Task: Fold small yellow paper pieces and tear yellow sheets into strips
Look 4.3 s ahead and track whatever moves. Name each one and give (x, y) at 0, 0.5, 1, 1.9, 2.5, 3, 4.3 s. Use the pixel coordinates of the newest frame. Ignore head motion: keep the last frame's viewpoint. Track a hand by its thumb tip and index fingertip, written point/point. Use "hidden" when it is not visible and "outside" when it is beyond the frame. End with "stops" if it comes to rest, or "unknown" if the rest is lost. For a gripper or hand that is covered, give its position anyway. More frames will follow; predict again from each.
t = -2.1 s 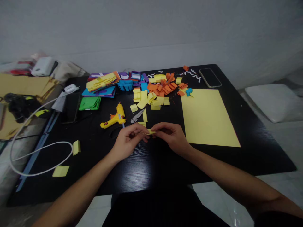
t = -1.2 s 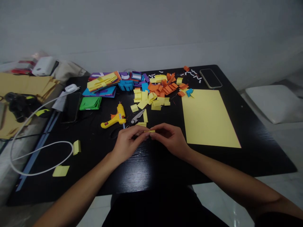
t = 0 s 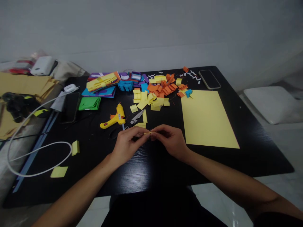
left hand: (150, 135)/(151, 134) (149, 135)/(150, 133) (148, 133)/(150, 133) (149, 132)/(146, 125) (149, 132)/(148, 133) (147, 130)/(142, 128) (149, 134)/(149, 131)
right hand: (150, 134)/(150, 133) (150, 134)/(151, 134) (150, 134)/(151, 132) (150, 132)/(150, 128) (151, 133)/(152, 126) (150, 135)/(150, 124) (149, 135)/(150, 131)

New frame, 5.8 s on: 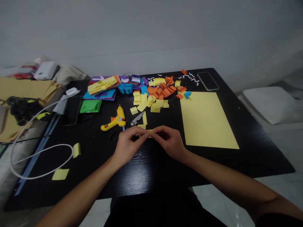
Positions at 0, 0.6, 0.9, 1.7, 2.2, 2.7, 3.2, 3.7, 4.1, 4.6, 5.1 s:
right hand: (150, 135)/(151, 134) (150, 136)/(154, 135) (150, 135)/(155, 129) (151, 135)/(152, 131) (150, 134)/(153, 130) (150, 135)/(151, 130) (150, 135)/(152, 132) stops

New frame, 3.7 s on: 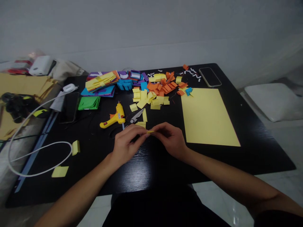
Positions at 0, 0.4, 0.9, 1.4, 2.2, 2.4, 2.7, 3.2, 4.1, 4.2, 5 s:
left hand: (148, 136)/(150, 134) (148, 135)/(150, 134) (147, 133)/(147, 134) (147, 132)/(147, 134) (148, 135)/(146, 138) (148, 134)/(148, 136) (147, 134)/(147, 138) (146, 132)/(144, 137) (148, 133)/(145, 137) stops

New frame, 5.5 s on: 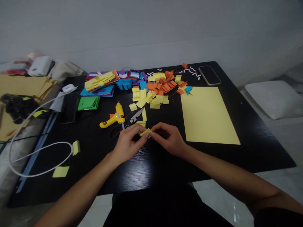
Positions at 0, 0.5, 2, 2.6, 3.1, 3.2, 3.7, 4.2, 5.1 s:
small folded yellow paper piece: (145, 132) (146, 133) (150, 127) (149, 128) (150, 129) (149, 129) (145, 130) (148, 131) (150, 129)
left hand: (148, 134)/(148, 136) (149, 135)/(149, 137) (146, 130)/(147, 130) (146, 131)/(145, 133) (143, 131)/(146, 129) (144, 131)/(146, 128) (148, 132)/(149, 126) (148, 133)/(149, 131) (147, 132)/(146, 135)
right hand: (150, 134)/(151, 134) (150, 133)/(152, 135) (151, 129)/(152, 128) (150, 130)/(153, 131) (153, 133)/(151, 127) (154, 131)/(151, 127) (149, 133)/(149, 131) (147, 135)/(147, 133) (149, 132)/(150, 131)

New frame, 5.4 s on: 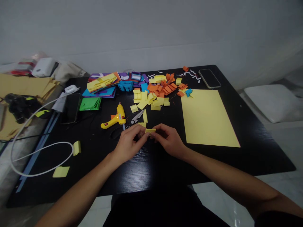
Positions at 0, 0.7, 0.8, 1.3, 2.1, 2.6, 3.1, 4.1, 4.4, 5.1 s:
small folded yellow paper piece: (151, 131) (151, 131) (150, 131) (137, 119) hidden hidden hidden (141, 125) (141, 127) (146, 130)
small yellow paper square: (146, 135) (146, 135) (146, 135) (146, 135) (151, 132) (149, 130) (147, 131) (154, 126) (153, 126) (152, 127)
left hand: (148, 134)/(147, 136) (149, 134)/(148, 137) (148, 133)/(147, 135) (133, 119)/(134, 115) (140, 125)/(142, 122) (143, 128)/(143, 123) (145, 129)/(145, 126) (140, 126)/(141, 121) (141, 128)/(141, 126) (146, 131)/(146, 129)
right hand: (149, 134)/(151, 132) (149, 134)/(151, 133) (150, 132)/(151, 132) (148, 140)/(144, 139) (151, 135)/(150, 129) (149, 135)/(154, 129) (149, 138)/(149, 128) (154, 129)/(153, 123) (154, 128)/(158, 123) (152, 130)/(156, 128)

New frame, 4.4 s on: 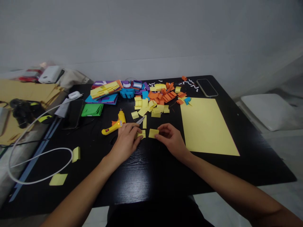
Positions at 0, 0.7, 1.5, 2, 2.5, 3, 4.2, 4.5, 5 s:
small folded yellow paper piece: (142, 134) (146, 137) (139, 139) (138, 140) hidden hidden hidden (138, 137) (139, 137)
small yellow paper square: (153, 134) (152, 135) (150, 141) (151, 141) (150, 141) (151, 143) (151, 141) (153, 134) (155, 131)
left hand: (141, 135)/(142, 133) (147, 138)/(147, 136) (149, 141)/(149, 138) (149, 142)/(148, 142) (150, 146)/(150, 143) (151, 149)/(149, 145) (150, 146)/(152, 144) (145, 139)/(143, 133) (142, 139)/(142, 133)
right hand: (154, 136)/(158, 130) (152, 137)/(156, 135) (153, 141)/(153, 140) (153, 140)/(154, 142) (152, 141)/(154, 141) (151, 143)/(154, 144) (152, 141)/(154, 142) (155, 134)/(154, 136) (156, 131)/(158, 132)

